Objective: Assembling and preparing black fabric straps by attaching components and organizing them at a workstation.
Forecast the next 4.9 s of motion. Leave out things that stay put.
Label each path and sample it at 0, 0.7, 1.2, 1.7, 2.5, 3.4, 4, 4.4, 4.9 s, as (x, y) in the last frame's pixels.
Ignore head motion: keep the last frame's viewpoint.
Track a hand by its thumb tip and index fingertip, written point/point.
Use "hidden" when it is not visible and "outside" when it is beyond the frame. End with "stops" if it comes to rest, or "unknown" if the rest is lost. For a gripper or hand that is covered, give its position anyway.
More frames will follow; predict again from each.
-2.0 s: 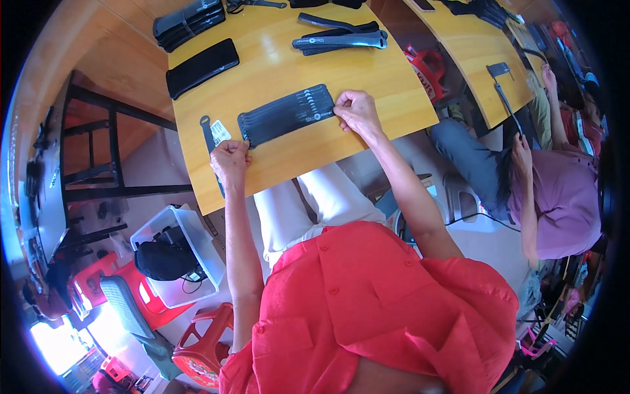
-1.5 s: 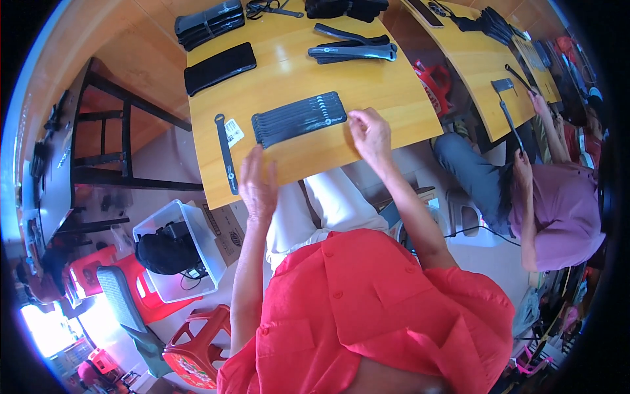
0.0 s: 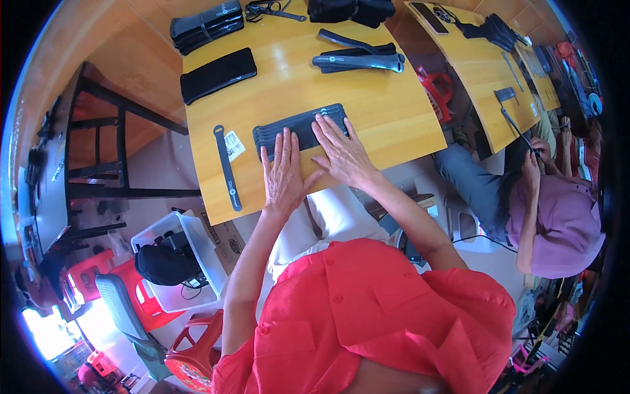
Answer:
single black strap: (227, 167) (227, 167) (227, 167) (223, 169) (276, 202) (304, 198) (305, 152) (307, 150) (308, 147)
left hand: (323, 170)/(293, 135) (324, 164)/(291, 123) (330, 161)/(299, 121) (240, 186)/(219, 181) (317, 223)/(310, 214) (266, 205)/(267, 200) (264, 159)/(263, 163) stops
right hand: (316, 157)/(318, 124) (328, 131)/(330, 99) (317, 145)/(316, 109) (325, 158)/(325, 139) (290, 207)/(290, 211) (349, 179)/(345, 179) (350, 140)/(352, 141) (352, 135)/(352, 136) (353, 133)/(354, 135)

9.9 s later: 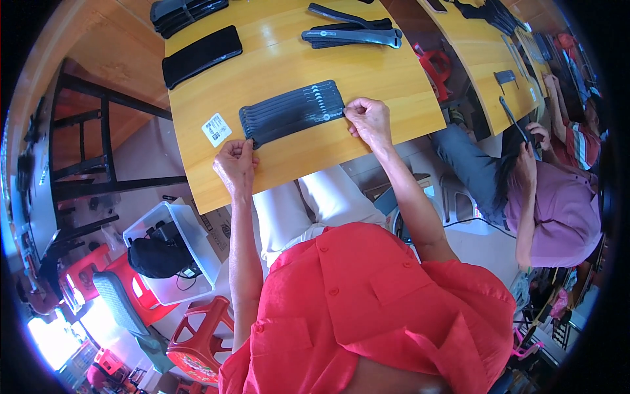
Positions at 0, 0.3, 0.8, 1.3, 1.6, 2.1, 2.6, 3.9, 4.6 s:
left hand: (249, 140)/(248, 146) (248, 139)/(249, 147) (248, 138)/(248, 146) (244, 138)/(241, 148) (232, 140)/(219, 135) (312, 144)/(276, 107) (296, 136)/(263, 104) (267, 107)/(239, 87) (220, 133)/(207, 117)
right hand: (346, 108)/(345, 111) (346, 109)/(345, 112) (345, 109)/(346, 112) (346, 107)/(345, 108) (351, 101)/(355, 93) (303, 130)/(310, 92) (306, 122)/(310, 85) (300, 87)/(301, 61) (296, 92)/(297, 65)

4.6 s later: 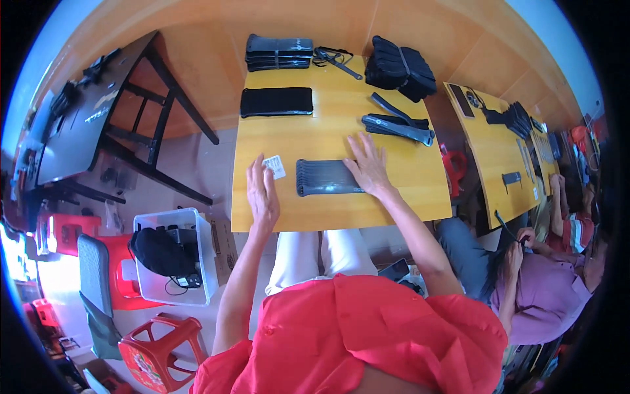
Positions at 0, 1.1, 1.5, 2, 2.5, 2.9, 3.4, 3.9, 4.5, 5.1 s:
sheet of joined black straps: (335, 176) (332, 175) (329, 176) (333, 176) (395, 164) (466, 188) (424, 217) (363, 190) (348, 195) (318, 183)
left hand: (275, 172)/(267, 155) (275, 198)/(273, 193) (278, 199)/(274, 194) (277, 200)/(273, 195) (274, 200)/(272, 196) (274, 199)/(272, 196) (354, 218)/(376, 215) (353, 211)/(356, 210) (296, 190)/(325, 184) (280, 182)/(278, 171)
right hand: (341, 161)/(347, 140) (282, 188)/(295, 181) (279, 187)/(297, 182) (282, 186)/(298, 183) (418, 146)/(420, 163) (538, 205)/(502, 193) (475, 121)/(453, 158) (376, 156)/(336, 160) (357, 158)/(352, 153) (368, 182)/(356, 185)

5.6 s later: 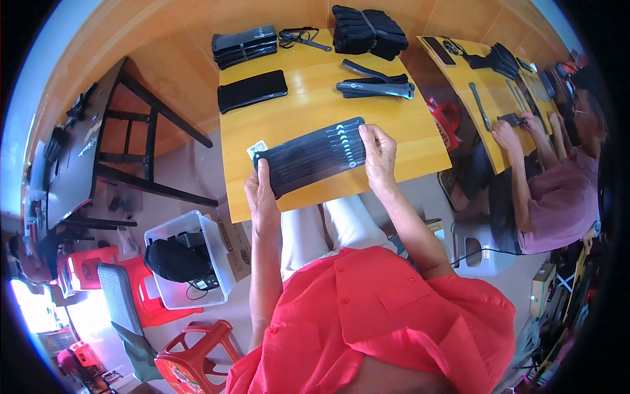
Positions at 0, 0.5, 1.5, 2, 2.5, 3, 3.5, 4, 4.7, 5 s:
sheet of joined black straps: (312, 157) (315, 160) (322, 164) (320, 166) (312, 164) (289, 152) (256, 93) stops
left hand: (260, 161)/(275, 157) (258, 154)/(276, 159) (258, 158)/(276, 168) (263, 161)/(268, 176) (255, 160)/(266, 171) (254, 156)/(258, 155) (220, 104)/(223, 101) (219, 98)/(217, 95) stops
right hand: (363, 127)/(357, 136) (368, 123)/(365, 147) (382, 123)/(377, 151) (374, 129)/(369, 150) (349, 133)/(343, 141) (331, 129)/(327, 132) (292, 82)/(295, 84) (282, 77)/(286, 70) (284, 83)/(289, 76) (286, 80)/(291, 74)

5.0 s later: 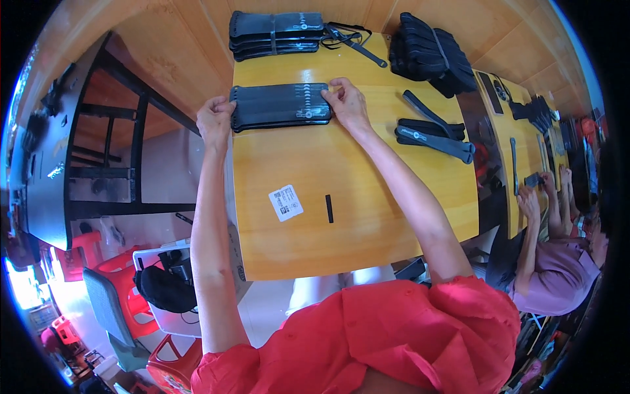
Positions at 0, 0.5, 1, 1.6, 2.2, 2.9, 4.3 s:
bunch of loose black straps: (434, 136) (434, 136) (422, 124) (442, 125) (421, 165) (433, 185) (333, 291)
left hand: (232, 105)/(224, 100) (221, 178)/(212, 166) (259, 247)/(252, 239) (405, 185)/(386, 163) (431, 222)/(416, 189) (430, 235)/(425, 213) (306, 319)/(307, 299)
right hand: (324, 94)/(330, 87) (412, 156)/(417, 150) (443, 142)/(449, 129) (467, 142)/(455, 143) (422, 210)/(427, 192) (420, 233)/(429, 209) (488, 231)/(488, 225)

